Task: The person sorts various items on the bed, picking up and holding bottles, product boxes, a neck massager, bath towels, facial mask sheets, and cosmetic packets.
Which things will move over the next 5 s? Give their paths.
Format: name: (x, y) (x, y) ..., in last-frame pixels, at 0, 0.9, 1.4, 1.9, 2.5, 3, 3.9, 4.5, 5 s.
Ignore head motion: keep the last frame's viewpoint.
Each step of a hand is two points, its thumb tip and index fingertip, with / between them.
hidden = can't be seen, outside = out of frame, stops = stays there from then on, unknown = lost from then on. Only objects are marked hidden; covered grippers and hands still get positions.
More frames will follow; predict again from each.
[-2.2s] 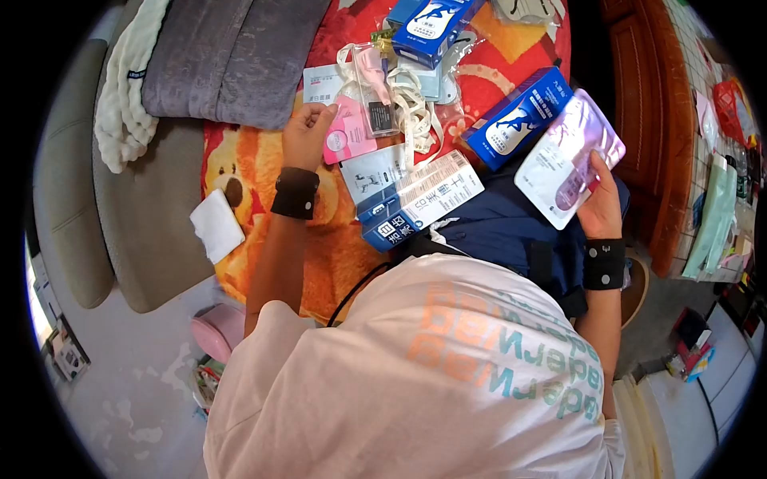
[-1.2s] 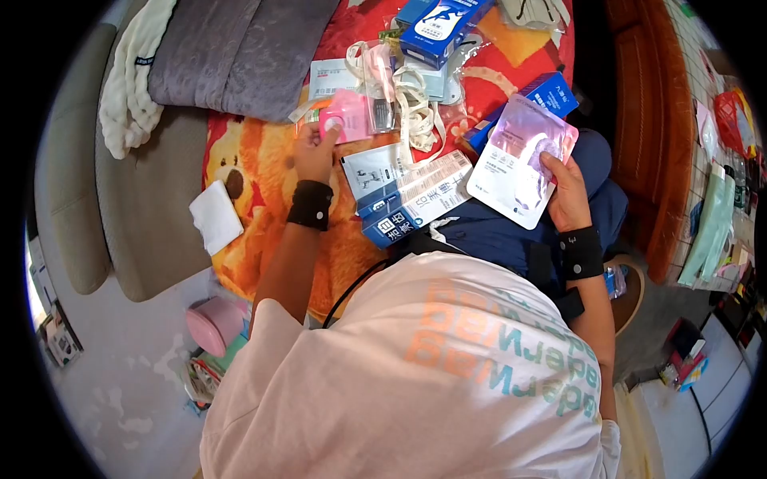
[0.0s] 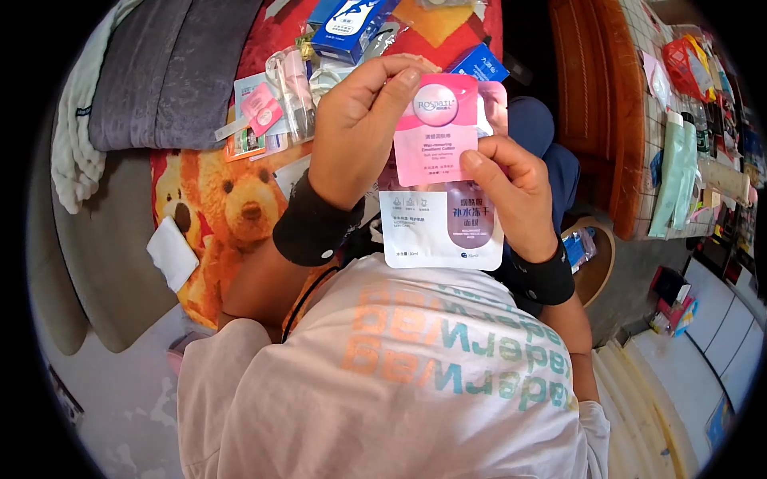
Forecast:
purple and white facial mask packet: (446, 189) (449, 187) (446, 187) (444, 186) (444, 186) (435, 180) (422, 172) (423, 171) (442, 155)
pink sachet with round logo: (435, 129) (441, 127) (437, 127) (436, 128) (436, 127) (436, 128) (266, 126) (267, 116) (247, 111)
small pink patterned sachet: (261, 109) (261, 109) (261, 109) (261, 109) (261, 109) (261, 109) (261, 109) (261, 109) (228, 101)

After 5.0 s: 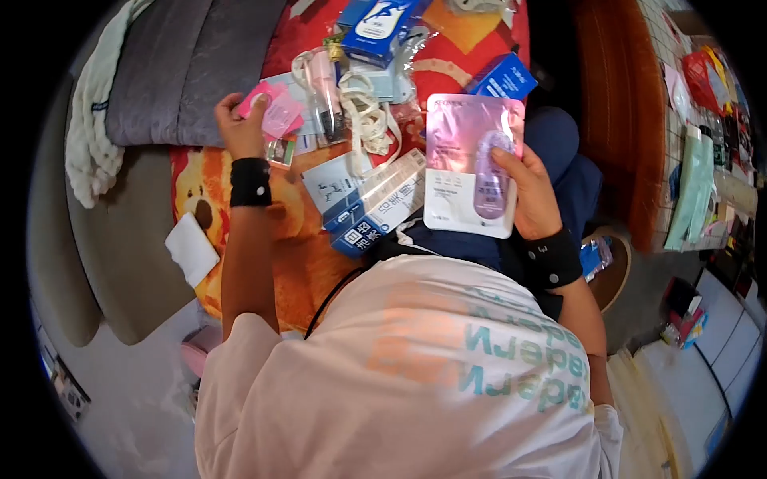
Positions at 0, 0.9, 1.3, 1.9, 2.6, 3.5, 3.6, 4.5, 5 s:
purple and white facial mask packet: (473, 165) (463, 173) (471, 166) (473, 167) (503, 146) (489, 156) (486, 158) (468, 167) (479, 168)
pink sachet with round logo: (274, 111) (473, 163) (481, 155) (484, 158) (514, 166) (509, 147) (502, 152) (485, 157) (502, 157)
small pink patterned sachet: (255, 101) (450, 174) (456, 163) (457, 166) (484, 184) (479, 155) (471, 157) (461, 163) (476, 163)
pale blue facial mask packet: (291, 98) (291, 98) (290, 103) (247, 79) (451, 170) (450, 96) (449, 98) (435, 129) (448, 140)
orange and green sachet: (279, 150) (279, 150) (279, 150) (279, 150) (279, 150) (279, 150) (279, 150) (280, 168) (414, 125)
small white and lilac sachet: hidden hidden hidden (292, 136) (292, 136) (292, 136) (292, 136) (273, 141) (386, 110)
left hand: (270, 95)/(258, 94) (323, 121)/(311, 111) (286, 113)/(275, 107) (226, 97)/(218, 97) (446, 132)/(470, 126) (478, 127)/(478, 104) (473, 128)/(470, 103) (276, 151)/(275, 139) (391, 117)/(400, 121)
right hand: (498, 152)/(489, 139) (481, 166)/(476, 146) (489, 160)/(480, 142) (492, 163)/(484, 142) (522, 176)/(519, 135) (515, 148)/(536, 104) (509, 153)/(516, 118) (492, 160)/(486, 139) (510, 161)/(500, 135)

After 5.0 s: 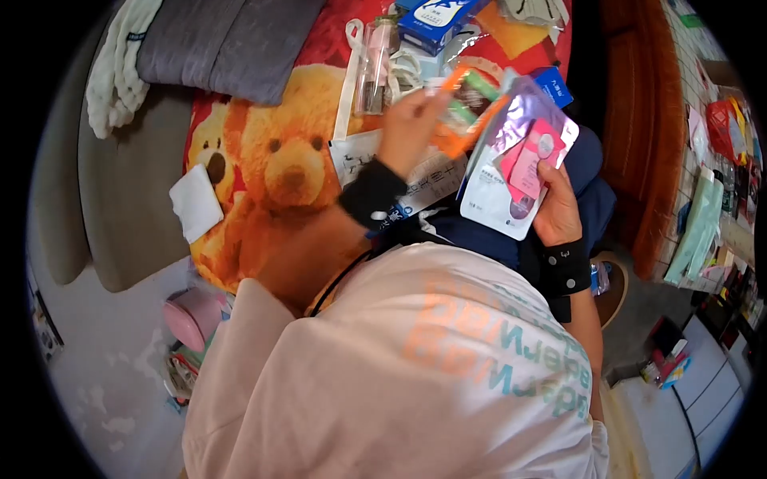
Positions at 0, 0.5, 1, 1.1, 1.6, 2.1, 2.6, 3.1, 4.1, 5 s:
purple and white facial mask packet: (513, 165) (562, 175) (536, 157) (535, 163) (523, 174) (529, 172) (528, 172) (513, 162) (519, 172) (524, 168)
pink sachet with round logo: (536, 159) (576, 182) (557, 161) (553, 161) hidden hidden hidden hidden hidden hidden
small pink patterned sachet: (509, 160) (519, 157) (528, 153) hidden hidden hidden hidden hidden hidden hidden
pale blue facial mask packet: (485, 134) (543, 149) (528, 125) (525, 121) (509, 98) (508, 103) (507, 108) (488, 131) hidden (508, 109)
orange and green sachet: (465, 109) (482, 97) (523, 104) (537, 117) (557, 167) (562, 160) (559, 163) (536, 160) (551, 165) (591, 172)
small white and lilac sachet: (439, 90) (484, 108) (534, 135) (541, 145) (527, 133) hidden hidden hidden hidden hidden
white packet with alpaca drawings: (356, 158) (356, 158) (356, 158) (356, 158) (356, 158) (356, 158) (356, 158) (367, 154) (497, 120) (526, 162)
left hand: (442, 97)/(447, 104) (461, 86)/(462, 105) (482, 87)/(493, 104) (497, 101)/(503, 111) (525, 147)/(520, 123) (525, 139)/(518, 111) (531, 159)/(528, 129) (358, 150)/(353, 131) (493, 128)/(501, 95) (520, 134)/(492, 99)
right hand: (544, 163)/(536, 139) (585, 179)/(580, 146) (568, 164)/(565, 143) (565, 162)/(562, 142) (564, 160)/(551, 141) (560, 160)/(549, 141) (562, 162)/(552, 145) (544, 160)/(537, 146) (544, 164)/(539, 147) (558, 166)/(544, 146)

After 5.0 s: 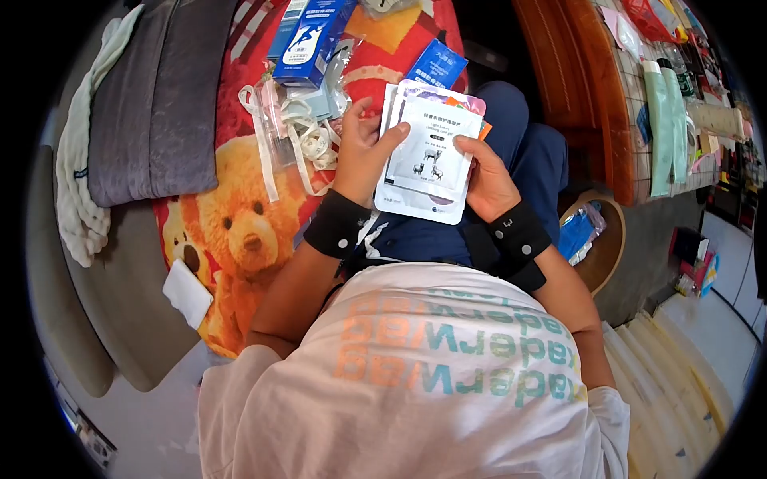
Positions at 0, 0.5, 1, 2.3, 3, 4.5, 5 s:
purple and white facial mask packet: (429, 156) (427, 155) (430, 157) (430, 149) (442, 145) stops
white packet with alpaca drawings: (433, 147) (430, 154) (432, 158) (446, 148) stops
pair of long blue and white boxes: (363, 231) (363, 231) (363, 231) (363, 231) (352, 200) (263, 37) (248, 54)
left hand: (406, 126)/(375, 104) (425, 139)/(424, 120) (430, 145)/(430, 121) (376, 151)/(366, 126) (357, 224)/(347, 171) (280, 36)/(259, 13) (316, 178)/(321, 165)
right hand: (460, 138)/(444, 123) (455, 141)/(442, 124) (455, 146)/(450, 126) (459, 141)/(453, 121) stops

